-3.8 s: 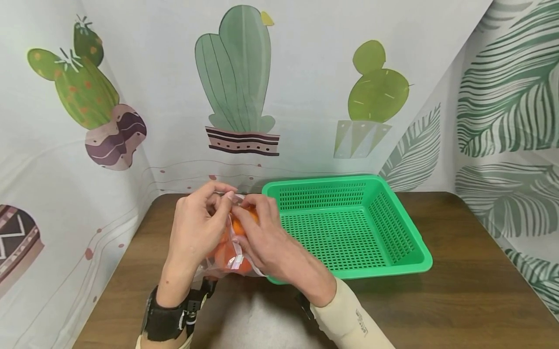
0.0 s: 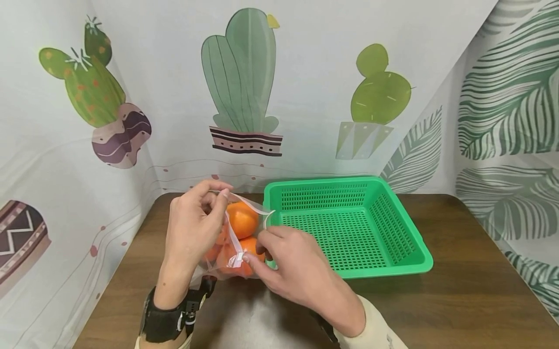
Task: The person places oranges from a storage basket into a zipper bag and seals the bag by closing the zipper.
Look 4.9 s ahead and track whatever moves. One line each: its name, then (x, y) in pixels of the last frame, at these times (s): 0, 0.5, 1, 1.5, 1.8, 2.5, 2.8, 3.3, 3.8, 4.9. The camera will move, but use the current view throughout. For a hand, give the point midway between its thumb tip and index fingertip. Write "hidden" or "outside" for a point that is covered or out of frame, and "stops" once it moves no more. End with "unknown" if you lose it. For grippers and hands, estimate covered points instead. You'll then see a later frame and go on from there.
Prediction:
clear zipper bag with pink print: (238, 241) (236, 241) (234, 242) (233, 241) (233, 243) (229, 257) (228, 270) (232, 283) (244, 299) (273, 303)
orange: (241, 220) (242, 220) (242, 222) (240, 220) (238, 219) (229, 225) (226, 230) (218, 251) (224, 278) (246, 292)
left hand: (231, 191) (231, 192) (231, 192) (229, 192) (224, 194) (215, 209) (215, 207) (210, 201) (224, 237) (212, 261)
right hand: (257, 259) (244, 269) (244, 266) (244, 270) (248, 271) (260, 280) (267, 287) (285, 291) (303, 293) (342, 265)

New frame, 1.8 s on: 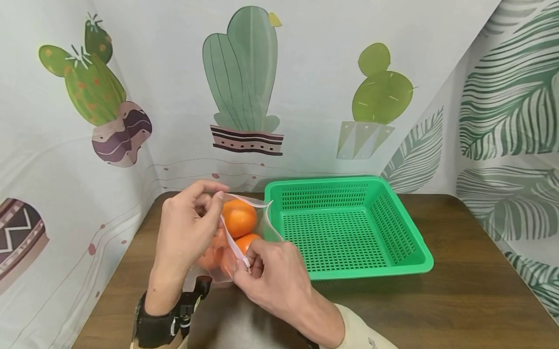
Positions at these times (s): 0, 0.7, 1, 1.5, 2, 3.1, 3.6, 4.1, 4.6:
clear zipper bag with pink print: (234, 242) (230, 257) (229, 269) (233, 283) (245, 299) (274, 303) (275, 300) (284, 306) (294, 303)
orange: (238, 218) (230, 225) (227, 230) (220, 251) (225, 278) (247, 292) (265, 281) (273, 286) (287, 286)
left hand: (225, 193) (216, 208) (216, 206) (211, 201) (224, 236) (213, 260) (202, 265) (208, 283) (237, 278)
right hand: (249, 271) (260, 279) (268, 287) (287, 291) (304, 293) (343, 266) (349, 262) (361, 267) (363, 266)

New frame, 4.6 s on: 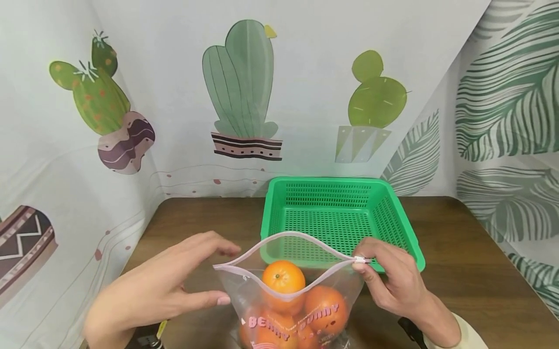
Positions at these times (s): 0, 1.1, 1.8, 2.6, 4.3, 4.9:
clear zipper bag with pink print: (290, 302) (307, 300) (306, 303) (306, 311) (312, 315) (307, 315)
orange: (283, 286) hidden hidden hidden (291, 308) (289, 304)
left hand: (234, 278) (339, 289) (338, 286) (339, 301) unknown
right hand: (357, 266) (358, 279) (356, 293) (349, 308) (385, 295) (387, 290)

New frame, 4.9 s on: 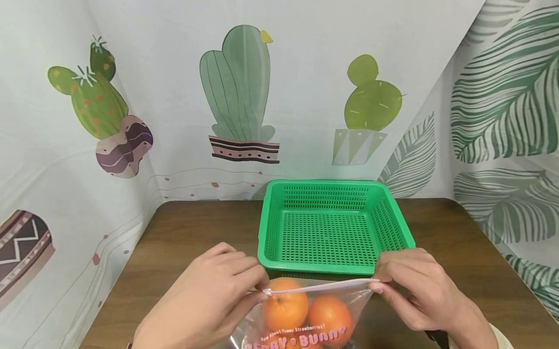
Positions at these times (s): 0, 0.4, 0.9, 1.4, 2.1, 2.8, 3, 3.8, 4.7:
clear zipper bag with pink print: (302, 316) (297, 316) (286, 313) (289, 312) (289, 310) (273, 312) (267, 311) (244, 306) (213, 271)
orange: (285, 305) (285, 305) (277, 300) (280, 298) (302, 304) (285, 303) (279, 300) (256, 295) (232, 255)
left hand: (267, 295) (244, 299) (208, 298) (204, 298) (213, 305) (196, 305) (189, 303) (158, 289) (144, 220)
right hand: (382, 291) (382, 291) (377, 288) (375, 284) (371, 279) (348, 267) (343, 265) (324, 264) (299, 231)

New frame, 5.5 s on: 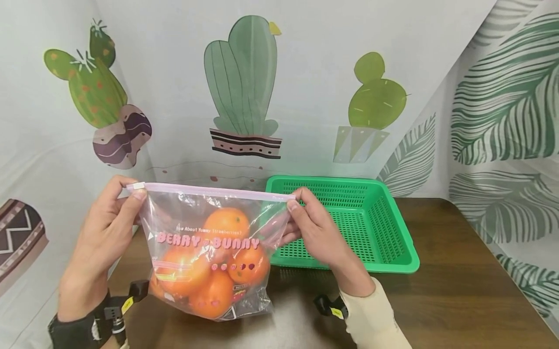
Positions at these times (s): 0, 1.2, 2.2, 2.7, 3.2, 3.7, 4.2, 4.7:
orange: (227, 230) (218, 229) (216, 230) (218, 228) stops
left hand: (144, 193) (156, 200) (156, 204) (158, 203) (158, 205) (158, 208) (156, 206) (159, 199)
right hand: (289, 206) (265, 208) (261, 209) (262, 208) (261, 202) (260, 200) (262, 200) (270, 199)

